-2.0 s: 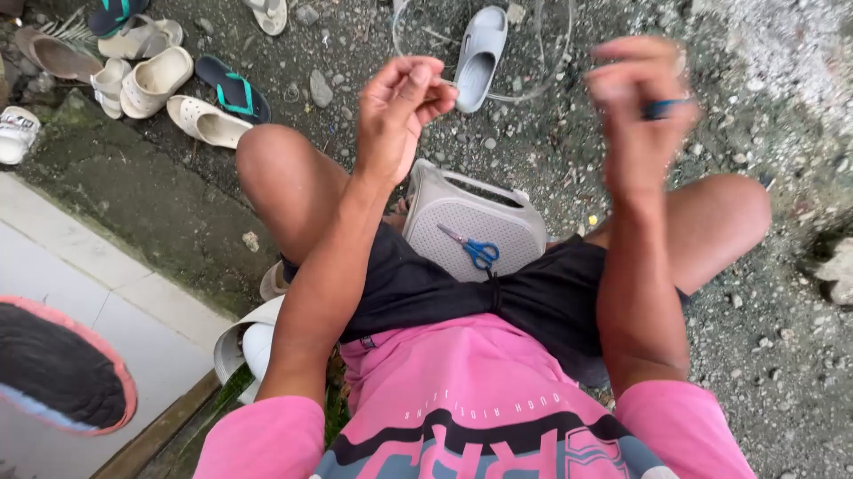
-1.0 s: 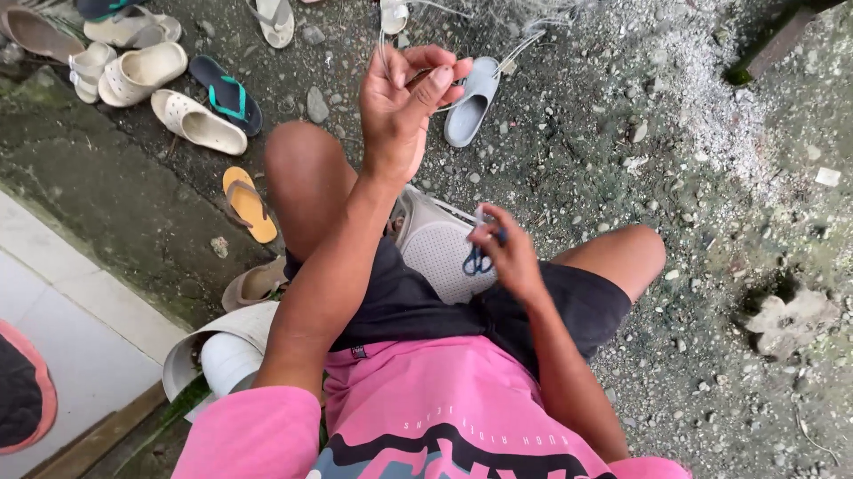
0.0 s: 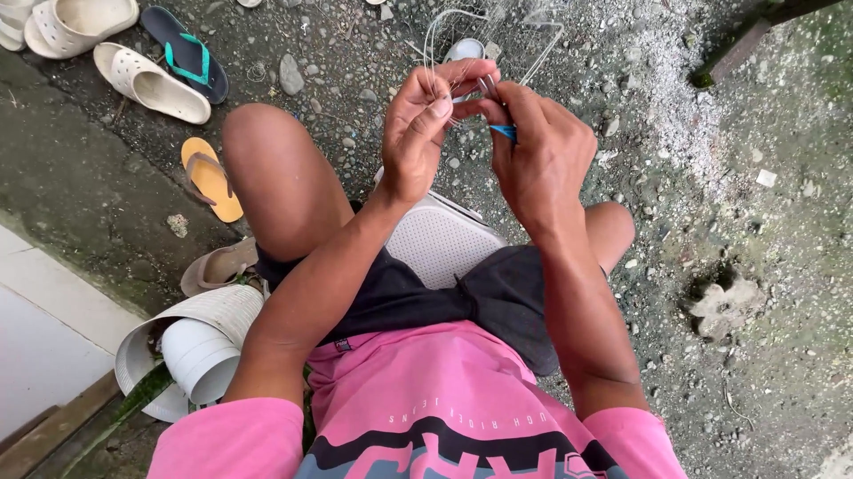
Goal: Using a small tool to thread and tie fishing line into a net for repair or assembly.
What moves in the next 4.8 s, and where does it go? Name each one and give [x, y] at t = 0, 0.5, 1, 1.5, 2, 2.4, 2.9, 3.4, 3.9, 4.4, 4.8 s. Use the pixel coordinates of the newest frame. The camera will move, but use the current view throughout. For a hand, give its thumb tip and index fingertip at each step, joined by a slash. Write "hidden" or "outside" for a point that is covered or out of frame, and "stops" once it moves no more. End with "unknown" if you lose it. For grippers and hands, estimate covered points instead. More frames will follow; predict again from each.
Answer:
blue-handled scissors: [489, 93] [493, 96] [495, 178] [495, 180] [495, 178] [514, 176] [511, 151] [501, 125] [487, 92] [508, 156] [493, 193]
blue netting needle: [504, 132] [500, 139] [530, 145] [534, 130] [534, 130] [551, 136] [563, 136] [528, 105] [522, 113] [527, 128] [514, 172]
clear fishing net with edge line: [480, 47] [482, 56] [494, 68] [494, 70] [495, 76] [495, 79] [481, 58] [481, 65] [482, 65] [474, 69] [477, 80]
left hand: [445, 100]/[452, 108] [447, 98]/[455, 111] [447, 96]/[451, 111] [454, 100]/[462, 117] [455, 98]/[461, 115] [457, 100]/[460, 109] [445, 78]/[442, 92] [448, 94]/[434, 111] [458, 98]/[440, 116] [433, 71]/[443, 49] [467, 53]/[425, 73]
right hand: [483, 100]/[496, 95] [493, 104]/[499, 99] [472, 138]/[480, 143] [473, 142]/[473, 138] [477, 135]/[471, 134] [501, 125]/[485, 125] [495, 124]/[511, 123] [470, 106]/[488, 100] [485, 98]/[484, 93] [501, 119]/[499, 129] [485, 160]/[485, 172]

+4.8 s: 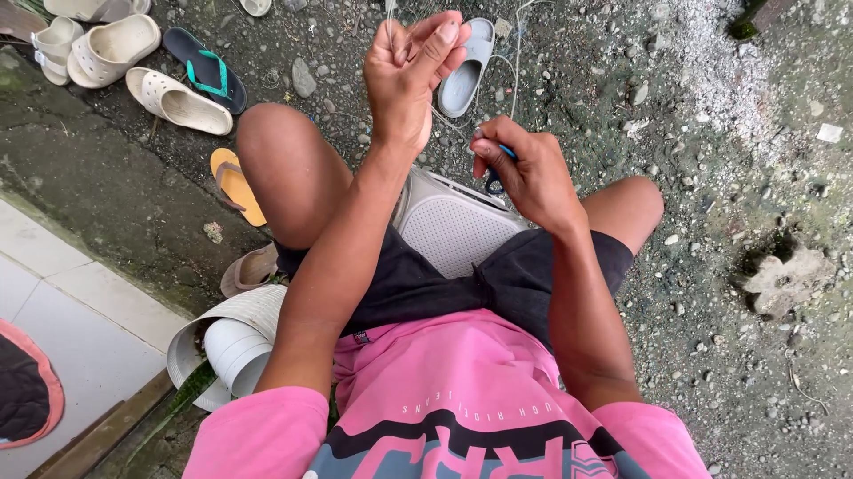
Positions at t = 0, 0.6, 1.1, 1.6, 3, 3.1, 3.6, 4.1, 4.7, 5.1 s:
blue-handled scissors: [492, 176] [472, 84] [542, 122] [496, 165] [473, 74] [472, 72] [468, 67] [474, 68] [468, 226] [467, 237]
blue netting needle: [508, 152] [496, 105] [610, 131] [541, 107] [504, 104] [504, 102] [495, 105] [496, 113] [547, 82] [577, 63]
clear fishing net with edge line: [460, 60] [446, 28] [462, 43] [453, 48] [431, 44] [430, 46] [426, 43] [428, 45] [454, 46] [511, 16]
left hand: [448, 33]/[409, 60] [427, 51]/[393, 60] [449, 70]/[403, 64] [448, 65]/[402, 65] [435, 63]/[395, 71] [435, 62]/[395, 69] [433, 61]/[394, 65] [439, 56]/[399, 62] [433, 41]/[398, 47] [492, 69]/[449, 68]
right hand: [476, 142]/[478, 154] [466, 91]/[474, 92] [575, 96]/[564, 99] [472, 119]/[481, 121] [465, 82]/[487, 78] [463, 80]/[483, 75] [463, 72]/[480, 69] [473, 71]/[483, 77] [444, 218]/[449, 217] [544, 38]/[527, 18]

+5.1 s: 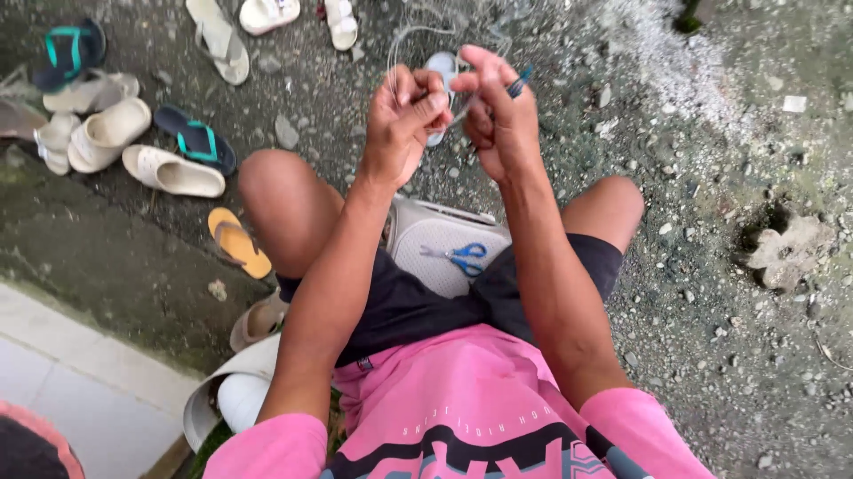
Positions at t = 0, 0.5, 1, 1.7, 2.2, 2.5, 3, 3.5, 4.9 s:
blue netting needle: [518, 82] [585, 121] [579, 128] [568, 128] [556, 118] [550, 111] [538, 98] [591, 98] [552, 151]
clear fishing net with edge line: [450, 53] [507, 66] [516, 86] [507, 83] [485, 85] [493, 35] [456, 38] [457, 45] [519, 28]
left hand: [441, 100]/[405, 105] [445, 78]/[448, 78] [483, 126]/[441, 116] [474, 120]/[431, 113] [450, 105]/[439, 116] [476, 151]/[444, 110] [453, 126]/[409, 115] [457, 120]/[404, 124] [498, 123]/[444, 126]
right hand: [483, 67]/[467, 52] [543, 105]/[543, 102] [549, 117]/[552, 125] [533, 121]/[537, 125] [536, 104]/[528, 103] [502, 120]/[466, 97] [500, 122]/[497, 102] [534, 102]/[540, 100] [514, 116]/[513, 117]

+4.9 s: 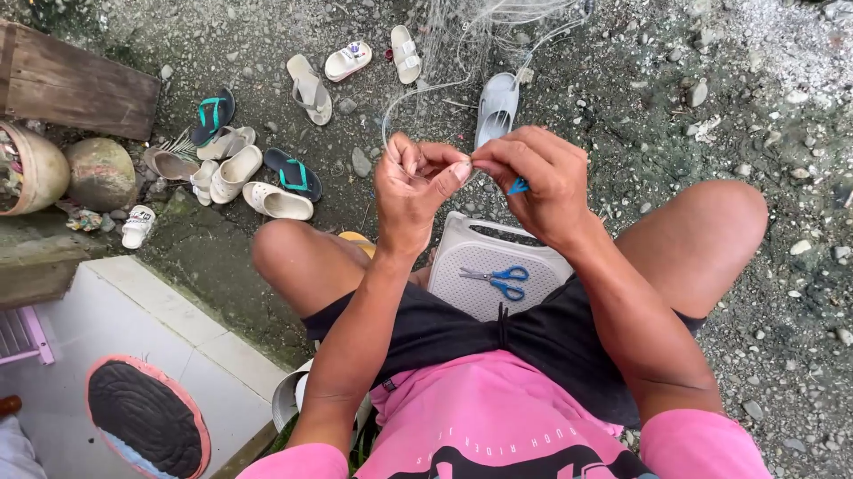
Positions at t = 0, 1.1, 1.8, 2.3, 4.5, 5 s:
blue netting needle: [518, 186] [512, 113] [496, 143] [461, 227] hidden [360, 237]
clear fishing net with edge line: [473, 73] [467, 93] [492, 80] [487, 76] outside outside
left hand: [467, 161]/[417, 168] [443, 141]/[414, 150] [465, 162]/[435, 168] [437, 146]/[409, 160] [464, 105]/[436, 122] [335, 96]/[325, 124]
right hand: [475, 156]/[476, 156] [498, 137]/[489, 100] [465, 152]/[457, 130] [466, 219]/[492, 187] [535, 78]/[537, 65] [402, 292]/[396, 239]

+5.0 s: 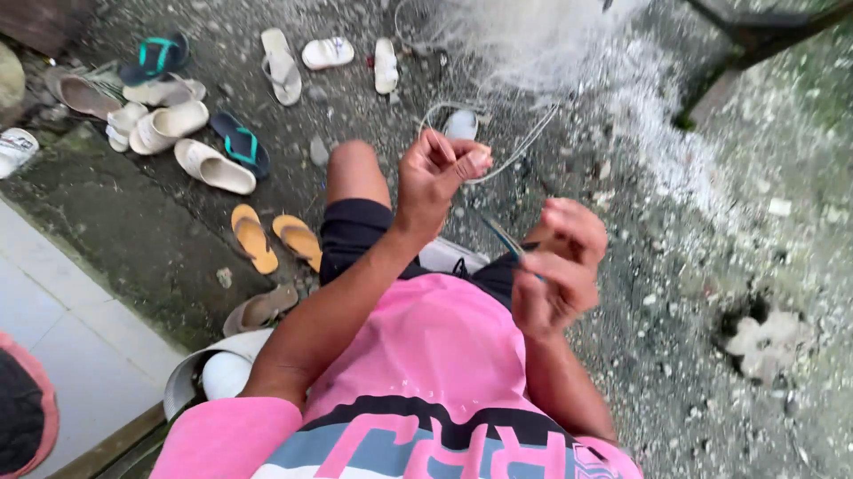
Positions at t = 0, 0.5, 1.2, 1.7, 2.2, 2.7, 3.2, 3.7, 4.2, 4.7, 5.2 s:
blue netting needle: [504, 239] [574, 323] [511, 311] [551, 268] [560, 237] [570, 341] [542, 214] [536, 204] [525, 190] [525, 278] [470, 347]
clear fishing net with edge line: [500, 87] [532, 162] [535, 203] [521, 190] [531, 173] [584, 152] [555, 159] [539, 157] [543, 154] [521, 155] [508, 176]
left hand: [482, 152]/[453, 161] [506, 203]/[476, 206] [505, 238]/[478, 243] [487, 219]/[462, 219] [484, 218]/[456, 205] [538, 257]/[516, 181] [500, 207]/[483, 186] [485, 211]/[470, 194] [477, 201]/[460, 188] [471, 196]/[444, 184] [452, 201]/[442, 187]
right hand: [519, 286]/[522, 254] [541, 314]/[529, 305] [490, 286]/[484, 282] [523, 243]/[526, 242] [526, 218]/[532, 227] [528, 319]/[514, 269] [553, 203]/[543, 195] [542, 190]/[543, 186] [498, 209]/[492, 187] [519, 266]/[511, 254] [460, 326]/[438, 306]

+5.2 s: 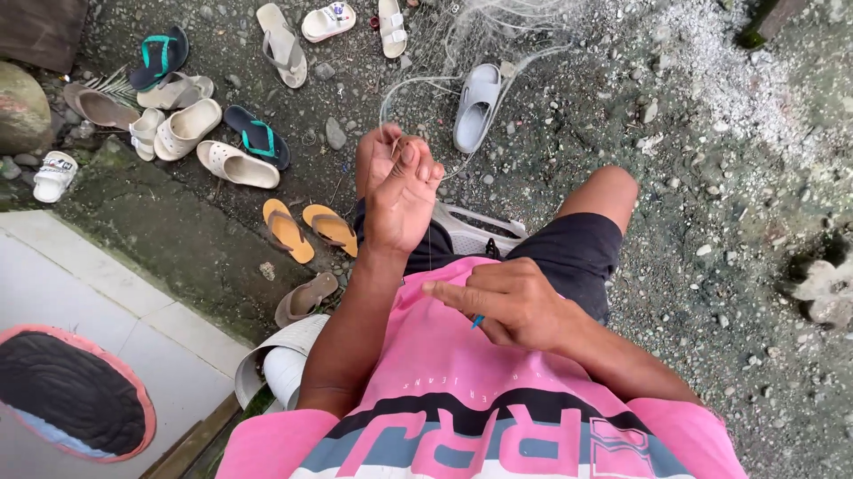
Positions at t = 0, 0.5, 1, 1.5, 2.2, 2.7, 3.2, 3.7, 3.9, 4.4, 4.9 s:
blue netting needle: [477, 321] [561, 325] [572, 310] [650, 223] [514, 157] [499, 136] [516, 142] [505, 141] [501, 140] [460, 164] hidden
clear fishing net with edge line: [467, 77] [511, 69] [478, 63] [473, 81] [486, 79] [460, 78] [438, 80] [439, 86] [434, 85] [453, 83] [467, 87]
left hand: [411, 147]/[396, 129] [440, 138]/[447, 142] [469, 120]/[421, 149] [448, 153]/[423, 172] [472, 166]/[438, 180] [462, 169]/[425, 178] [432, 144]/[396, 171] [432, 160]/[398, 182] [433, 162]/[392, 181] [470, 180]/[419, 184] [461, 171]/[420, 170]
right hand: [460, 302]/[432, 289] [512, 322]/[497, 292] [507, 315]/[498, 278] [601, 229]/[602, 185] [511, 163]/[507, 133] [496, 135]/[508, 127] [512, 141]/[520, 135] [481, 230]/[485, 233] [485, 134]/[480, 122] [468, 168]/[476, 153] [447, 355]/[435, 374]

